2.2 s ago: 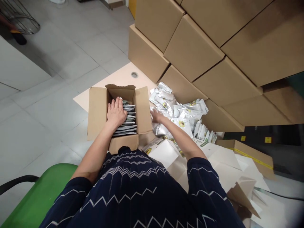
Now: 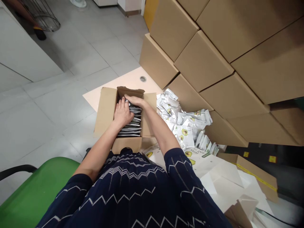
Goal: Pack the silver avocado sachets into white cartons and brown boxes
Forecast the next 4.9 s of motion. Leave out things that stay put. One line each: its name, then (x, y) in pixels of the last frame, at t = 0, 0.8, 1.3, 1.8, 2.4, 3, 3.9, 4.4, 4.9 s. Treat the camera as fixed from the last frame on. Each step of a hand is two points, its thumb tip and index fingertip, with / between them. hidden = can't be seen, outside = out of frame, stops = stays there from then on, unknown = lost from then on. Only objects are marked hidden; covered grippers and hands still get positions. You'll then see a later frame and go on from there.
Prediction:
small silver pouch with white cap: (127, 103) (135, 107) stops
small silver pouch with white cap: hidden hidden hidden hidden (181, 98) (133, 96) (131, 99) (133, 103) (133, 103)
left hand: (131, 113)/(127, 101) (132, 112)/(129, 100) (132, 112)/(129, 100) (132, 112)/(129, 100) (131, 112)/(129, 101) (132, 112)/(128, 101) (132, 113)/(128, 101) (120, 137)/(120, 137) (112, 129)/(111, 132)
right hand: (124, 95)/(125, 102) (160, 105)/(158, 105) unknown

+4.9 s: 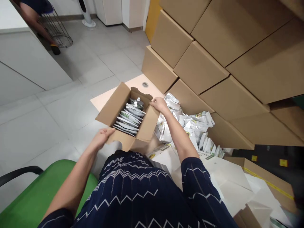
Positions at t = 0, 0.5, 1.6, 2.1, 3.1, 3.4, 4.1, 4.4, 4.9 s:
small brown cardboard box: (129, 117) (124, 115) (128, 120) (128, 121) (126, 113) (133, 98) (145, 82) (146, 81) (145, 84)
left hand: (116, 129)/(114, 132) (96, 111)/(99, 111) (107, 112)/(108, 109) (106, 132)/(108, 113) (119, 127)/(111, 108) (123, 107)/(121, 89) (150, 97)/(154, 87) (151, 100)/(155, 88) (167, 155)/(167, 147)
right hand: (150, 103)/(152, 104) (156, 114)/(155, 115) (147, 108)/(143, 104) (151, 126)/(143, 110) (144, 124)/(143, 110) (143, 111)/(148, 100) (150, 96)/(156, 89) (177, 115)/(177, 113) (176, 147)/(176, 153)

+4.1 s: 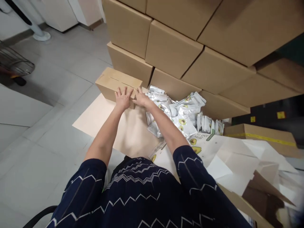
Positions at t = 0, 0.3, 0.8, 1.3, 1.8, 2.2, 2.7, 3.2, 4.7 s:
open white carton: (169, 166) (169, 166) (177, 166) (154, 154) (135, 139) (136, 135) (144, 144) (140, 140) (134, 140)
silver avocado sachet: hidden hidden hidden hidden hidden hidden hidden (178, 145) (164, 117)
left hand: (131, 101)/(131, 88) (133, 103)/(132, 88) (167, 155)/(165, 146) (154, 161)/(146, 155) (112, 152)/(117, 143) (125, 150)/(124, 150) (136, 161)/(137, 157) (137, 157)/(134, 156) (135, 160)/(136, 158)
right hand: (131, 100)/(134, 89) (163, 111)/(163, 108) (173, 143)/(175, 148) (140, 128)/(142, 132) (119, 128)/(120, 129) (120, 140)/(119, 129) (156, 150)/(150, 124) (143, 120)/(144, 117) (172, 123)/(168, 117)

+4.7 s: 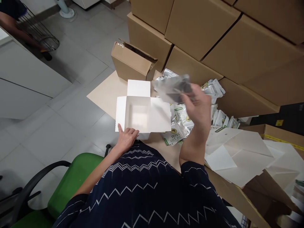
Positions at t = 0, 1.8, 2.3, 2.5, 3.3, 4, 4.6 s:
silver avocado sachet: (173, 88) (140, 132) stops
silver avocado sachet: (175, 133) (175, 134) (162, 108) (140, 120) (141, 130) stops
silver avocado sachet: hidden hidden (180, 132) (180, 132) (180, 132) (173, 135) (165, 136)
left hand: (137, 134)/(138, 133) (137, 134)/(138, 132) (137, 134)/(138, 132) (137, 134)/(138, 132) (137, 133)/(136, 121) (137, 134)/(138, 129) (137, 134)/(138, 129)
right hand: (180, 95)/(177, 89) (172, 127)/(174, 128) (166, 111)/(162, 108) (140, 117)/(139, 118) (135, 126)/(136, 130) (178, 130)/(185, 125) (171, 128)/(172, 129)

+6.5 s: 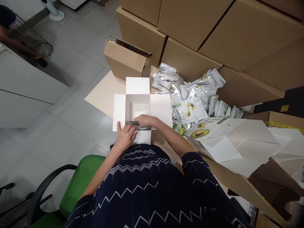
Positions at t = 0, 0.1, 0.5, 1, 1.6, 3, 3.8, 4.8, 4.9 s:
silver avocado sachet: (190, 111) (190, 111) (190, 111) (196, 110) (194, 110) (138, 120) (141, 123) stops
silver avocado sachet: hidden hidden hidden hidden hidden (197, 111) (197, 111) (187, 107) (190, 99)
left hand: (137, 131)/(138, 126) (138, 131)/(137, 123) (132, 126)/(136, 121) (130, 128)/(136, 125) (130, 128)/(136, 125) (130, 127)/(135, 126) (132, 123)/(135, 117) (132, 123)/(135, 120) (132, 123)/(136, 121)
right hand: (137, 125)/(136, 126) (136, 126)/(136, 127) (134, 125)/(137, 127) (179, 102)/(180, 100) (183, 116)/(200, 119) (135, 120)/(135, 121) (135, 117)/(136, 119) (189, 102)/(192, 101) (192, 98)/(194, 97)

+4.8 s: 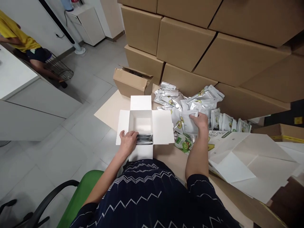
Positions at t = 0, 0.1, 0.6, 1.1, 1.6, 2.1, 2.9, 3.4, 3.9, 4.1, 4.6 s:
silver avocado sachet: (189, 121) (191, 113) (185, 112) (159, 104) (141, 129) (140, 130) (143, 132) stops
silver avocado sachet: hidden hidden hidden hidden (181, 128) (181, 128) (181, 128) (181, 128) (183, 129) (183, 130) (191, 116)
right hand: (190, 116)/(193, 115) (193, 112)/(195, 111) (190, 112)/(188, 114) (171, 110)/(171, 111) (145, 128)/(142, 128) (142, 130)/(141, 131) (153, 118)/(149, 115) (185, 126)/(186, 122) unknown

